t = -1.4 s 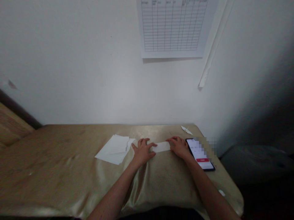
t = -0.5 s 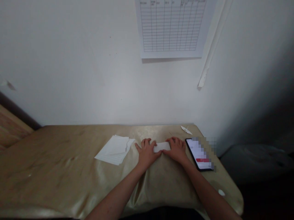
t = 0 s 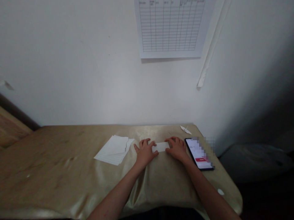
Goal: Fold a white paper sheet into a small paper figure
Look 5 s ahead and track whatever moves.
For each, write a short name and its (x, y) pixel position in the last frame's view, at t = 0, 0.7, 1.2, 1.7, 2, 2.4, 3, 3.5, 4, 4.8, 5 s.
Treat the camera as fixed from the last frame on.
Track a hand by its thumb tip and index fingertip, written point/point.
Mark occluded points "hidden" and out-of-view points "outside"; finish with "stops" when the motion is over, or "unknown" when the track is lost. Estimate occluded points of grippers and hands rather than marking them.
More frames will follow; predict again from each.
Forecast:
right hand: (168, 150)/(166, 141) (172, 149)/(166, 140) (172, 150)/(166, 142) (166, 152)/(164, 145) (165, 153)/(162, 147) (164, 150)/(163, 150) (163, 148)/(161, 150) (166, 147)/(165, 149) stops

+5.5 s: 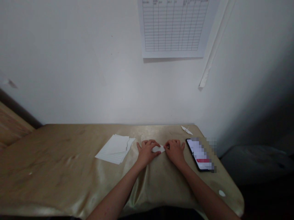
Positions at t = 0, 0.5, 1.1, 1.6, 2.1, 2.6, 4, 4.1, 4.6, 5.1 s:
right hand: (166, 146)/(166, 146) (167, 146)/(164, 144) (171, 147)/(165, 145) (170, 145)/(167, 145) (163, 150)/(166, 146) (168, 148)/(166, 146) (168, 147)/(167, 146) (167, 148)/(167, 145) (162, 152)/(165, 145) (165, 149)/(166, 145)

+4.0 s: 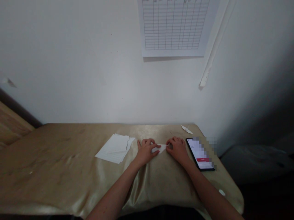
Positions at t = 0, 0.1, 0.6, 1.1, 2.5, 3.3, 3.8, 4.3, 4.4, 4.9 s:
right hand: (168, 146)/(167, 145) (167, 147)/(167, 145) (162, 152)/(165, 144) (165, 149)/(166, 145) (169, 146)/(166, 144) (161, 152)/(166, 144) (165, 148)/(165, 145) (171, 145)/(166, 144) stops

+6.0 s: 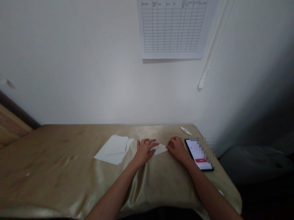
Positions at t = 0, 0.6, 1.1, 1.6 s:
right hand: (167, 146)/(168, 145) (163, 150)/(161, 144) stops

